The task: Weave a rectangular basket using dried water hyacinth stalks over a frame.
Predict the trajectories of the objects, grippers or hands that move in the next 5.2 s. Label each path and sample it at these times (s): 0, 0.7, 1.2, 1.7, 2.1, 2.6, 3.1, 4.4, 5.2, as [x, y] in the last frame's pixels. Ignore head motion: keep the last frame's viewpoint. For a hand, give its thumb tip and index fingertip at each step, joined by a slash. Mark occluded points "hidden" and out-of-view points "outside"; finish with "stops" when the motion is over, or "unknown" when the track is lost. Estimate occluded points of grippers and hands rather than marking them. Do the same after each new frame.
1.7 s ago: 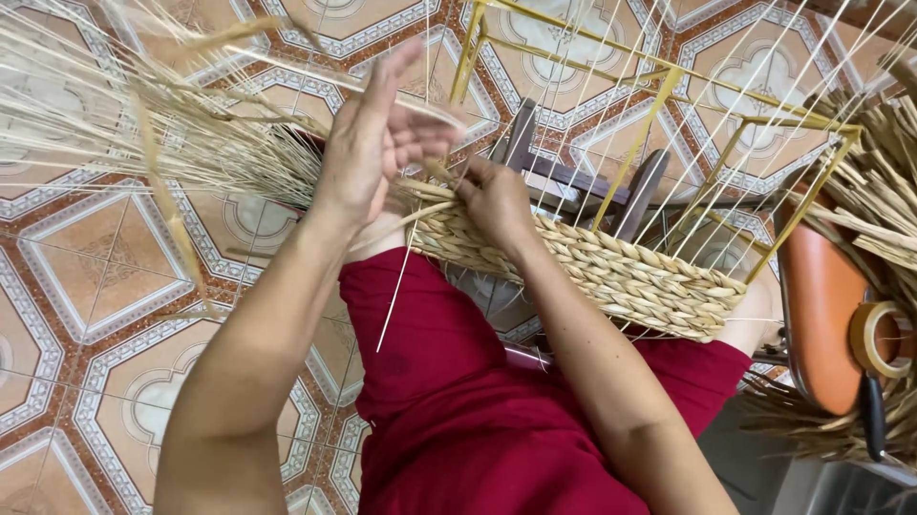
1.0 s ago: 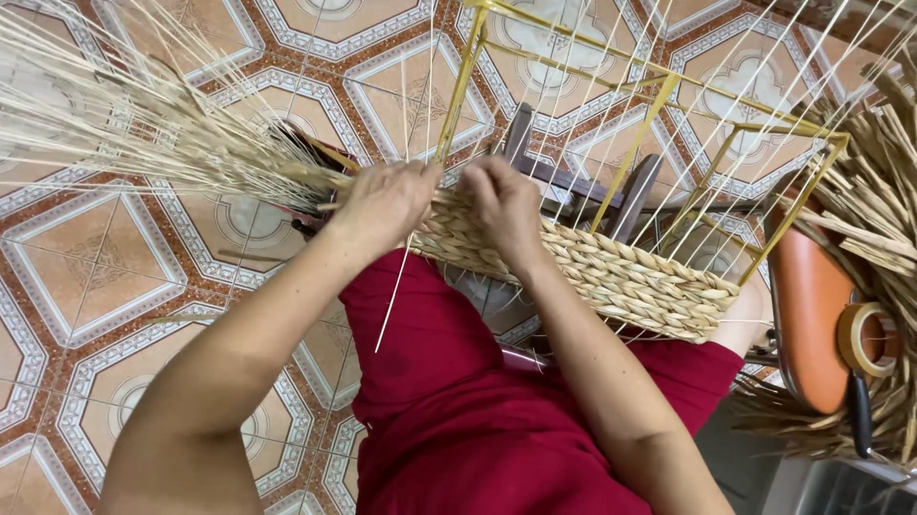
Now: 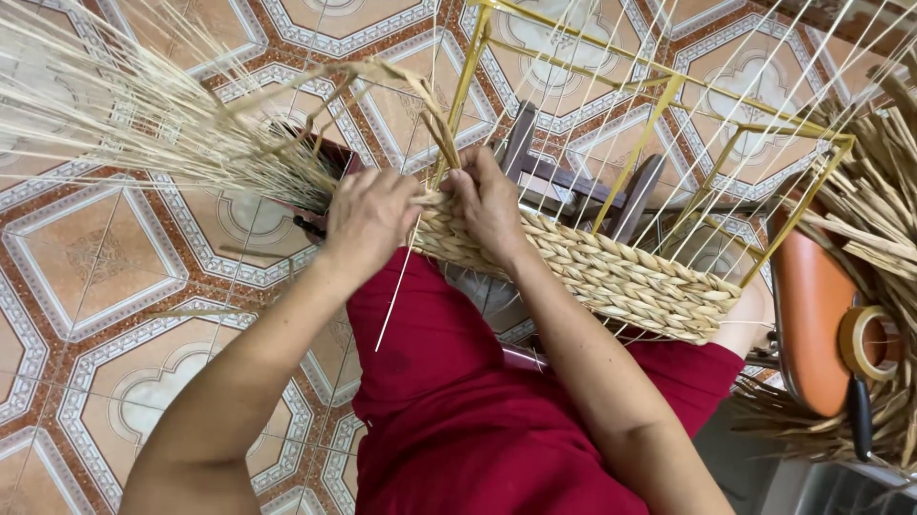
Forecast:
long dried water hyacinth stalk: [380, 72] [437, 56] [441, 72] [458, 76] [485, 100] [474, 132] [332, 144] [290, 107] [315, 89]
dried water hyacinth stalk: [308, 129] [328, 170] [325, 172] [331, 178] [359, 241] [368, 236] [368, 236] [345, 232] [347, 143]
left hand: [420, 211]/[411, 194] [430, 175]/[417, 163] [422, 176]/[430, 168] [435, 170]/[445, 167] [400, 147]/[405, 141] [402, 148]/[400, 143] [278, 94]/[292, 102] [420, 225]/[424, 219] [410, 177]/[410, 183]
right hand: [454, 171]/[455, 167] [463, 166]/[469, 156] [457, 169]/[462, 163] [446, 180]/[447, 181] [504, 187]/[494, 176] [502, 195]/[493, 187] [477, 194]/[470, 184] [411, 165]/[413, 131] [418, 160]/[397, 91]

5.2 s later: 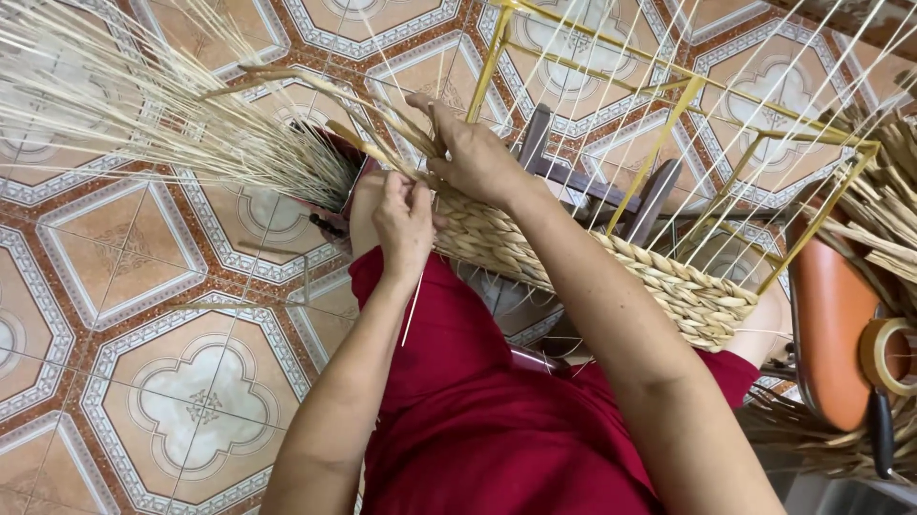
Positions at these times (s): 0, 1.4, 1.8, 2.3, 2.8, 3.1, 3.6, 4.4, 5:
long dried water hyacinth stalk: [337, 93] [364, 163] [547, 59] [492, 233] [412, 204] [431, 222] [439, 213] [471, 243] [506, 278]
dried water hyacinth stalk: [365, 146] [356, 106] [359, 106] [378, 141] [370, 123] [380, 133] [380, 137] [446, 141] [464, 133]
left hand: [425, 180]/[425, 186] [444, 168]/[435, 166] [441, 164]/[436, 163] [456, 173]/[463, 171] [440, 170]/[459, 166] [440, 179]/[459, 169] [464, 180]/[445, 163] [453, 172]/[463, 174] [467, 180]/[469, 184]
right hand: [434, 162]/[415, 96] [456, 168]/[484, 80] [478, 151]/[538, 99] [459, 187]/[470, 181] [501, 176]/[498, 153] [480, 171]/[499, 144] [472, 168]/[479, 147] [503, 210]/[508, 202] [533, 357]/[527, 372]

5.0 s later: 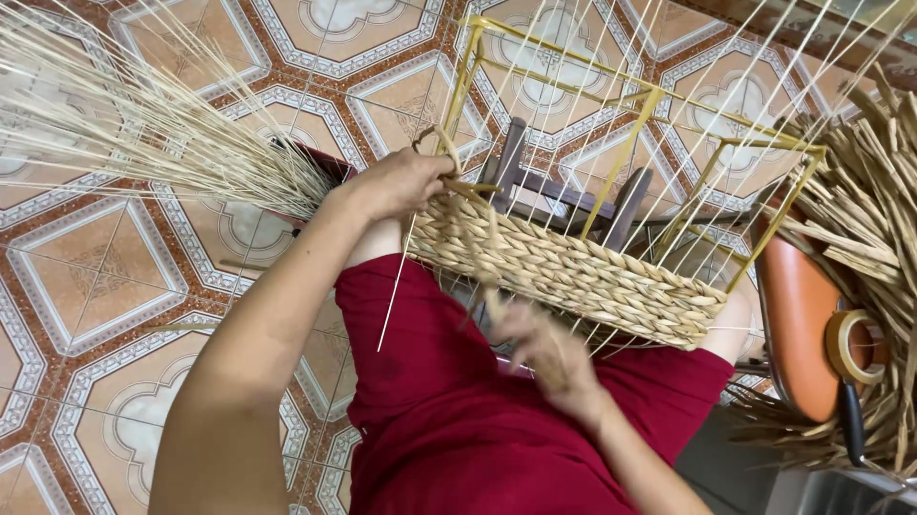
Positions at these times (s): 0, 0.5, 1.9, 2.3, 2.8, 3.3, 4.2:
partly woven basket on yellow frame: [586, 222] [584, 219] [588, 224] [582, 229] [578, 226] [586, 232] [557, 221]
long dried water hyacinth stalk: [487, 279] [479, 345] [499, 351] [505, 352] [499, 349] [498, 343] [495, 330]
dried water hyacinth stalk: [441, 140] [437, 132] [544, 204] [537, 230] [533, 222] [530, 226] [507, 225]
small dark wooden stool: [562, 193] [562, 193] [562, 193] [562, 193] [562, 193] [562, 193] [551, 175]
left hand: [446, 185]/[448, 189] [436, 186]/[445, 157] [442, 190]/[442, 189] [435, 206]/[436, 203] [432, 201]/[433, 196] [437, 201]/[440, 197] [414, 200]/[415, 195]
right hand: [517, 355]/[511, 369] [459, 212]/[449, 175] [737, 301]/[729, 288] [734, 299]/[726, 289] [762, 315]/[775, 306] [755, 302]/[797, 284] [642, 251]/[629, 247]

